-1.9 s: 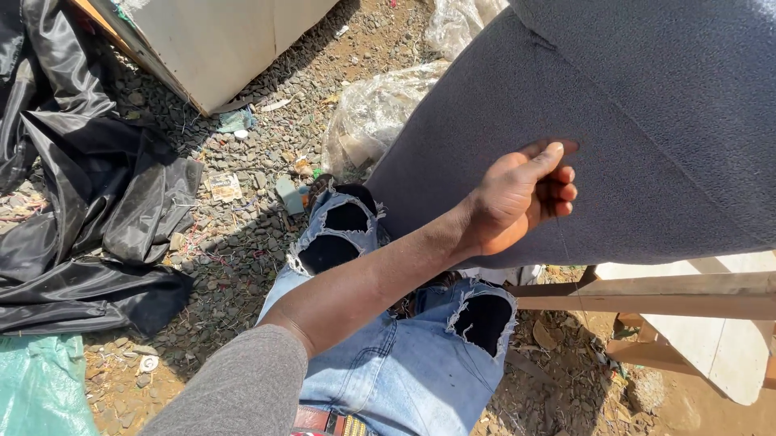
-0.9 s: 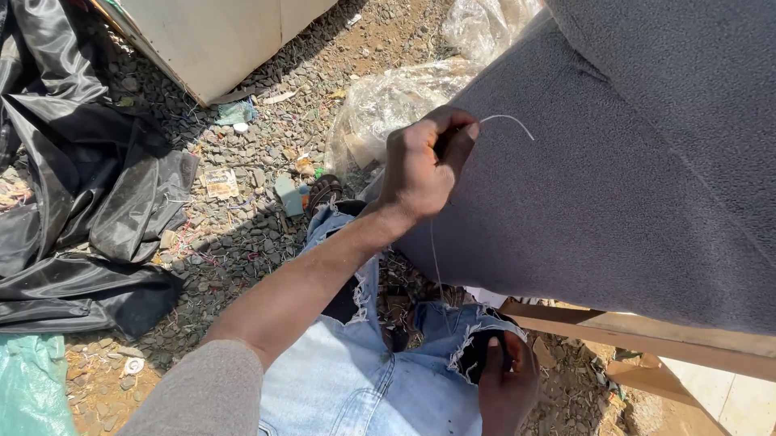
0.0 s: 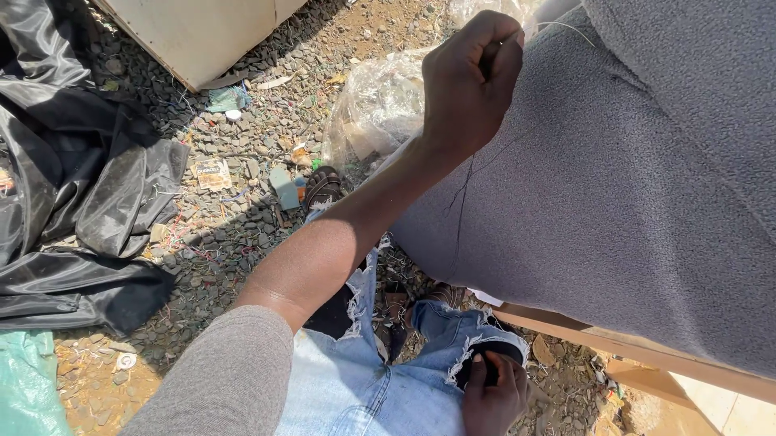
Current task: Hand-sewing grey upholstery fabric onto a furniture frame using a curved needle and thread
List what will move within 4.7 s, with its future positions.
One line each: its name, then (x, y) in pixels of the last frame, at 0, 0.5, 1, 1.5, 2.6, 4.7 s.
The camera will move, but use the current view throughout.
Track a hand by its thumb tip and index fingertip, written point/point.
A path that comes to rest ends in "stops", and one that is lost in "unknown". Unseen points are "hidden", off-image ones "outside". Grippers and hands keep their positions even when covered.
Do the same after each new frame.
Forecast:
curved needle with dark thread: (563, 24) (570, 36) (585, 44) (580, 27) (592, 82) hidden
left hand: (512, 39)/(510, 59) (534, 38)/(522, 61) (552, 34)/(560, 54) (550, 21)/(550, 43) unknown

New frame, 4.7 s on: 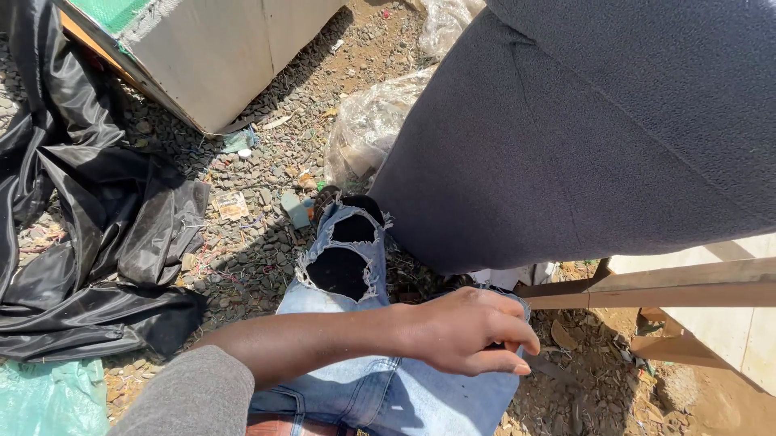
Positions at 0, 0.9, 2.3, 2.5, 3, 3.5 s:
curved needle with dark thread: hidden (484, 103) hidden (480, 53) (513, 52) (549, 51)
left hand: (522, 367)/(530, 351) (465, 93)/(472, 92) unknown

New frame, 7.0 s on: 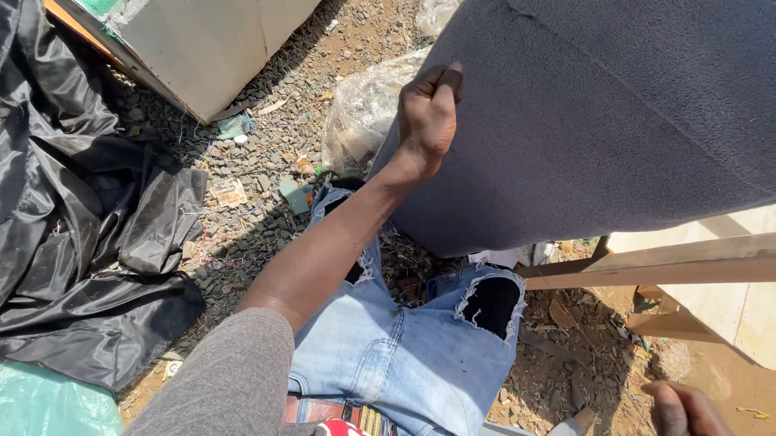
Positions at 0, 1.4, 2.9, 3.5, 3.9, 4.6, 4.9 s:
curved needle with dark thread: hidden (494, 38) (485, 24) (494, 29) (489, 24) (494, 25) (497, 20)
left hand: (458, 66)/(445, 100) (406, 15)/(400, 51) (382, 4)/(381, 41) (383, 5)/(376, 41) (382, 7)/(376, 42) (376, 3)/(375, 41) (382, 5)/(374, 41)
right hand: (662, 386)/(643, 388) (469, 53)/(461, 59) (476, 56)/(467, 59) (468, 57)/(462, 46) (464, 50)/(456, 39) (471, 46)/(462, 35) (478, 42)/(468, 31)

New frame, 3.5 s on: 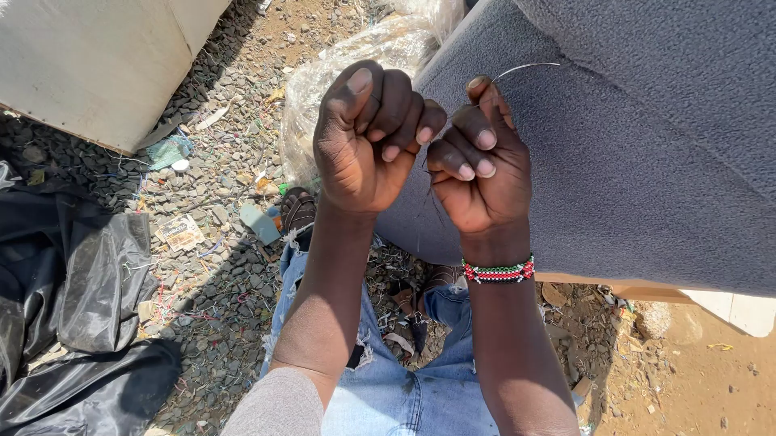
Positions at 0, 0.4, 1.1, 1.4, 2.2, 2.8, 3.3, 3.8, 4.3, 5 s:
curved needle with dark thread: (521, 67) (516, 62) (524, 64) (531, 60) (535, 74) (640, 114) (767, 163) outside outside (659, 351)
left hand: (368, 78)/(360, 126) (366, 80)/(360, 126) (359, 83)/(358, 128) (369, 85)/(358, 130) (364, 77)/(359, 129) (348, 162)/(352, 158) (384, 199)/(390, 201) (644, 338)/(637, 249) (524, 331)/(495, 336) (564, 384)/(565, 354)
right hand: (483, 105)/(475, 91) (478, 96)/(468, 85) (487, 89)/(478, 81) (500, 88)/(490, 79) (508, 95)/(501, 82) (573, 103)/(572, 107) (707, 214)/(692, 212) (690, 398)/(750, 371) outside (645, 409)/(630, 339)

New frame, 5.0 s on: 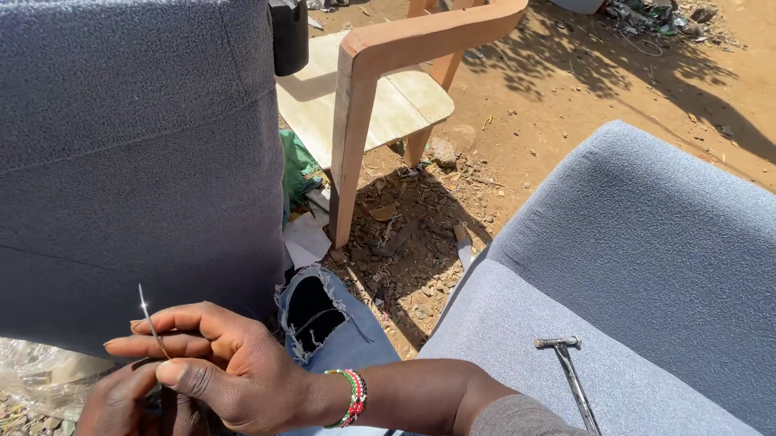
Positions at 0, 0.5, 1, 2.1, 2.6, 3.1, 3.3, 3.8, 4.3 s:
curved needle with dark thread: (150, 320) outside outside outside outside outside outside outside outside
left hand: (194, 381)/(188, 357) outside outside outside outside outside outside outside outside
right hand: (168, 368)/(141, 330) (305, 312)/(312, 290) (300, 326)/(306, 300) (302, 329)/(306, 301) (304, 327)/(309, 300) (299, 325)/(300, 300) (215, 292)/(207, 284) outside (18, 231)/outside

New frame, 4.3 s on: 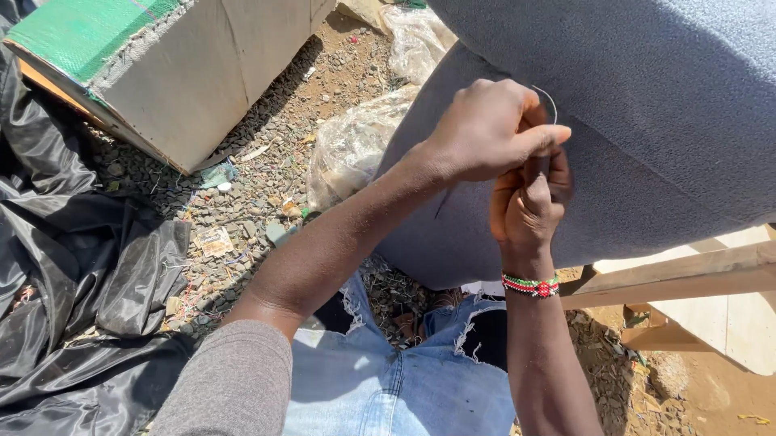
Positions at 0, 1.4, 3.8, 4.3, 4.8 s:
curved needle with dark thread: (550, 101) hidden (631, 234) (665, 385) (662, 233)
left hand: (569, 135)/(537, 141) (641, 248)/(608, 248) unknown
right hand: (545, 146)/(533, 118) outside/(704, 434) (666, 194)/(646, 160) (618, 333)/(570, 314) (721, 217)/(693, 220)

